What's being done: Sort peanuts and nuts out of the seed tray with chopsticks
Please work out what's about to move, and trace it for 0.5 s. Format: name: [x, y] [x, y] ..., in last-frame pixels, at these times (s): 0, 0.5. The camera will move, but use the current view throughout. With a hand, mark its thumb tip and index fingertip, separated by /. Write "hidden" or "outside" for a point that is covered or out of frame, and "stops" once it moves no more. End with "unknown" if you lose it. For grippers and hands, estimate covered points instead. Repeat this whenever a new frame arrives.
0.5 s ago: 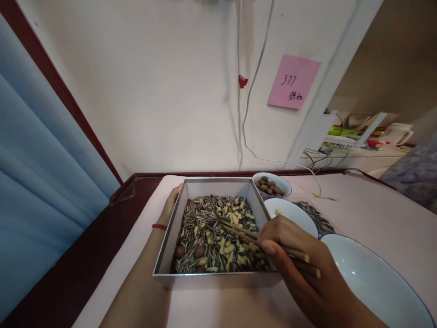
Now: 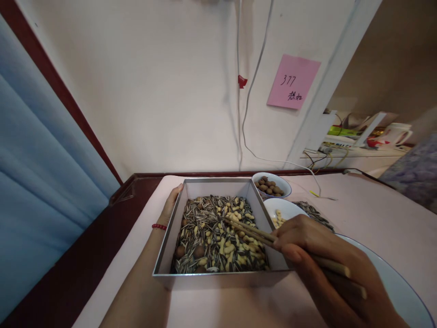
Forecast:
pair of wooden chopsticks: [288, 249] [409, 215]
right hand: [285, 246]/[286, 265] [393, 209]/[381, 216]

